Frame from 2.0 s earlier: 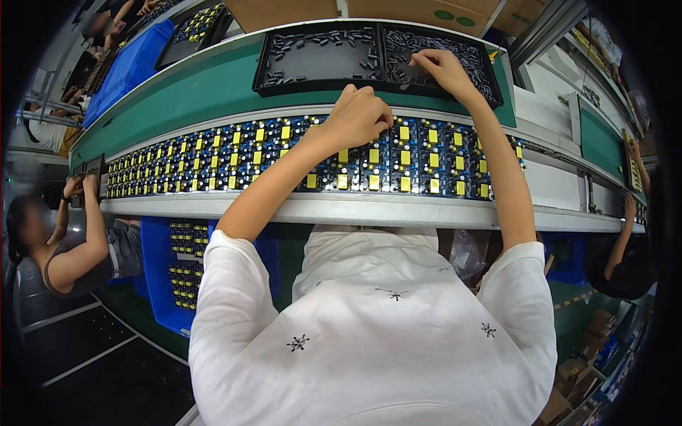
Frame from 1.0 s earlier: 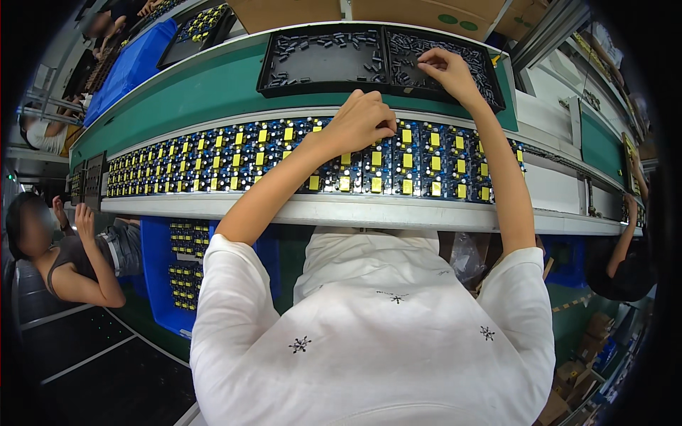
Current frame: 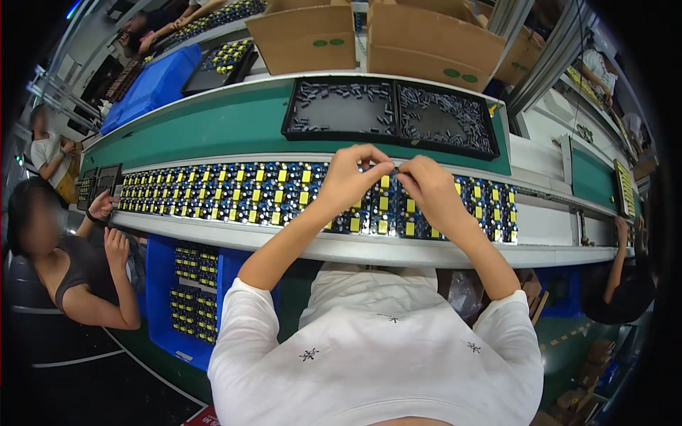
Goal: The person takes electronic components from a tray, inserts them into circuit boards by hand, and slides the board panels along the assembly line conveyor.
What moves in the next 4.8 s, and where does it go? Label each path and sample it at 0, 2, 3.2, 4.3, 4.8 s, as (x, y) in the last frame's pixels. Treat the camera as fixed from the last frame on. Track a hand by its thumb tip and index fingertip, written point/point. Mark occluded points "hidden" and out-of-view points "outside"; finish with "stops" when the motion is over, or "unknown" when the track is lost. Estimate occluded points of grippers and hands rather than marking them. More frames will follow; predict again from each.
small black capacitor: (397, 170) (434, 182) (415, 172) (395, 171) (394, 171)
small black capacitor: hidden hidden (382, 127) (370, 173) (369, 179)
right hand: (399, 179)/(405, 172) (439, 185)/(439, 181) (418, 180)/(417, 173) (401, 172)/(396, 162) (398, 173)/(396, 163)

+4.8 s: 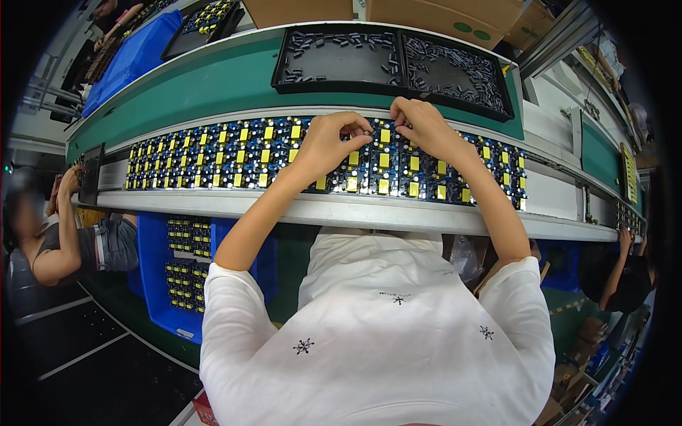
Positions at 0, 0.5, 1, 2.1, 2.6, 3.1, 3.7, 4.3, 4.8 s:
small black capacitor: (368, 133) (387, 138) (395, 157) hidden hidden hidden hidden hidden hidden
small black capacitor: hidden hidden (415, 83) (412, 136) (395, 148) (396, 151) hidden hidden hidden
small black capacitor: hidden hidden hidden (395, 78) (392, 62) (385, 126) (385, 149) (397, 182) (396, 182)
left hand: (368, 140)/(367, 132) (383, 140)/(382, 136) (387, 157)/(389, 155) (391, 77)/(392, 68) (390, 70)/(389, 62) (376, 132)/(381, 119) (377, 153)/(378, 147) (390, 182)/(393, 180) (390, 181)/(393, 180)
right hand: (400, 127)/(397, 116) (403, 106)/(404, 99) (417, 83)/(417, 83) (416, 140)/(412, 134) (402, 150)/(400, 143) (402, 152)/(402, 144) (422, 72)/(425, 68) (425, 76)/(419, 75) (428, 74)/(425, 75)

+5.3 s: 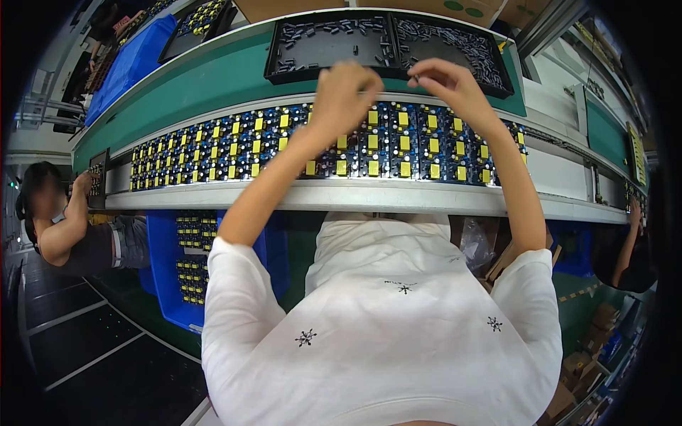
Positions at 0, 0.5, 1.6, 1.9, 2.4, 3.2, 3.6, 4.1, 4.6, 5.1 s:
small black capacitor: (412, 78) (397, 132) (386, 155) hidden hidden hidden hidden hidden hidden hidden
small black capacitor: hidden (360, 39) (374, 97) (410, 103) (413, 114) hidden hidden hidden hidden hidden
small black capacitor: hidden hidden hidden hidden hidden (409, 48) (428, 78) (417, 100) (412, 105) (410, 110)
small black capacitor: hidden hidden hidden hidden hidden hidden (384, 57) (389, 42) (363, 97) (375, 106)
left hand: (378, 94)/(376, 89) (365, 45)/(362, 40) (369, 98)/(366, 94) (406, 100)/(398, 97) (411, 118)/(404, 111) (411, 119)/(410, 113) (381, 54)/(382, 48) (383, 48)/(382, 42) (366, 102)/(365, 92) (375, 111)/(372, 102)
right hand: (418, 79)/(415, 76) (403, 132)/(403, 131) (390, 155)/(395, 149) (418, 47)/(419, 43) (407, 61)/(401, 60) (415, 52)/(415, 51) (432, 79)/(425, 78) (422, 104)/(421, 100) (418, 107)/(415, 100) (413, 109)/(414, 100)

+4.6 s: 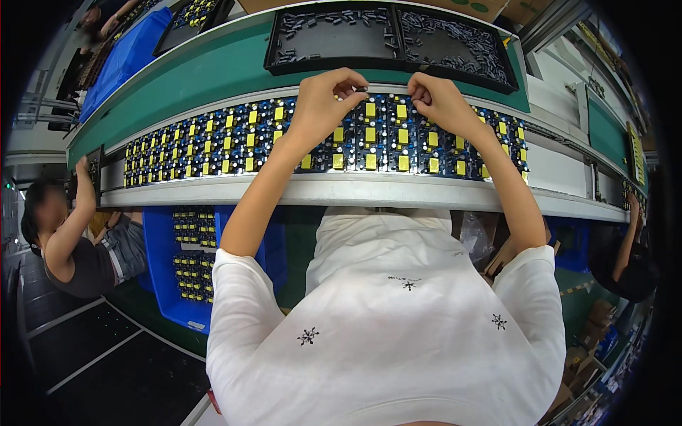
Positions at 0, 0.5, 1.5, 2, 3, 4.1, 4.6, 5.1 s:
small black capacitor: (361, 89) (373, 99) (415, 131) (414, 132) hidden hidden hidden hidden
small black capacitor: hidden hidden hidden (421, 34) (436, 101) (411, 122) (410, 121) hidden
small black capacitor: hidden hidden hidden hidden (396, 49) (383, 97) (384, 105) (412, 140)
left hand: (364, 95)/(363, 85) (373, 104)/(370, 95) (410, 133)/(409, 130) (411, 133)/(407, 131) (393, 46)/(391, 40) (377, 102)/(380, 92) (382, 112)/(383, 104) (405, 144)/(408, 138)
right hand: (417, 101)/(414, 93) (411, 102)/(413, 93) (414, 54)/(410, 56) (425, 36)/(420, 39) (436, 108)/(433, 100) (421, 125)/(417, 117) (417, 118)/(418, 112) (423, 54)/(421, 53)

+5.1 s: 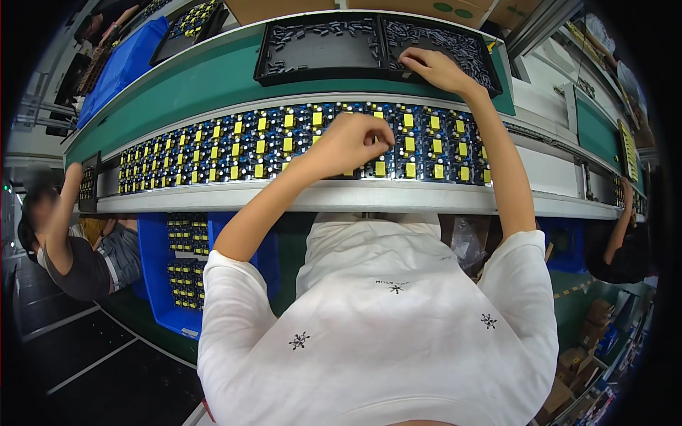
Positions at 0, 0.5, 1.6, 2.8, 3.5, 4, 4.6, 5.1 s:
small black capacitor: (391, 146) (395, 162) hidden hidden hidden hidden hidden hidden
small black capacitor: hidden (401, 62) (397, 63) (439, 106) (452, 120) (444, 129) (392, 157) (394, 154)
small black capacitor: hidden hidden hidden (357, 46) (363, 122) (360, 135) (354, 140) (363, 140)
left hand: (384, 149)/(388, 144) (389, 164)/(391, 161) (374, 108)/(376, 103) (355, 50)/(355, 44) (355, 129)/(359, 120) (353, 142)/(357, 133) (347, 147)/(353, 136) (352, 148)/(359, 138)
right hand: (405, 61)/(403, 59) (407, 62)/(402, 60) (396, 68)/(396, 67) (441, 110)/(442, 105) (453, 128)/(456, 119) (451, 136)/(451, 127) (404, 164)/(397, 151) (403, 162)/(397, 151)

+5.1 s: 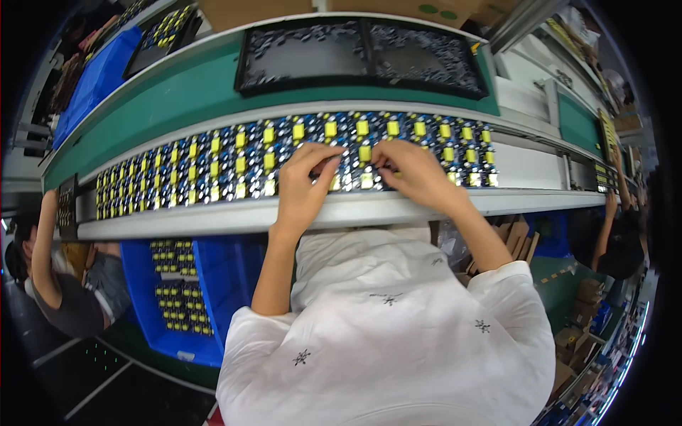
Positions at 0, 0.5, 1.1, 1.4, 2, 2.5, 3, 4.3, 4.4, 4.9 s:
small black capacitor: (343, 153) (343, 160) (347, 155) (340, 153) (372, 122) (369, 126) (369, 126) (362, 137) (362, 137) (367, 132)
small black capacitor: hidden hidden hidden hidden (405, 73) (423, 67) (413, 97) (395, 120) stops
left hand: (332, 162)/(339, 151) (339, 165)/(339, 157) (342, 161)/(342, 151) (338, 159)/(337, 147) (365, 129)/(366, 120) (366, 131)/(368, 125) (364, 129)/(364, 126) (359, 143)/(359, 138) (359, 143)/(359, 138) (361, 137)/(362, 131)
right hand: (384, 171)/(377, 161) (373, 177)/(369, 167) (370, 177)/(369, 169) (414, 110)/(415, 97) (409, 75)/(408, 72) (428, 68)/(425, 65) (420, 94)/(415, 94) (401, 120)/(402, 116) stops

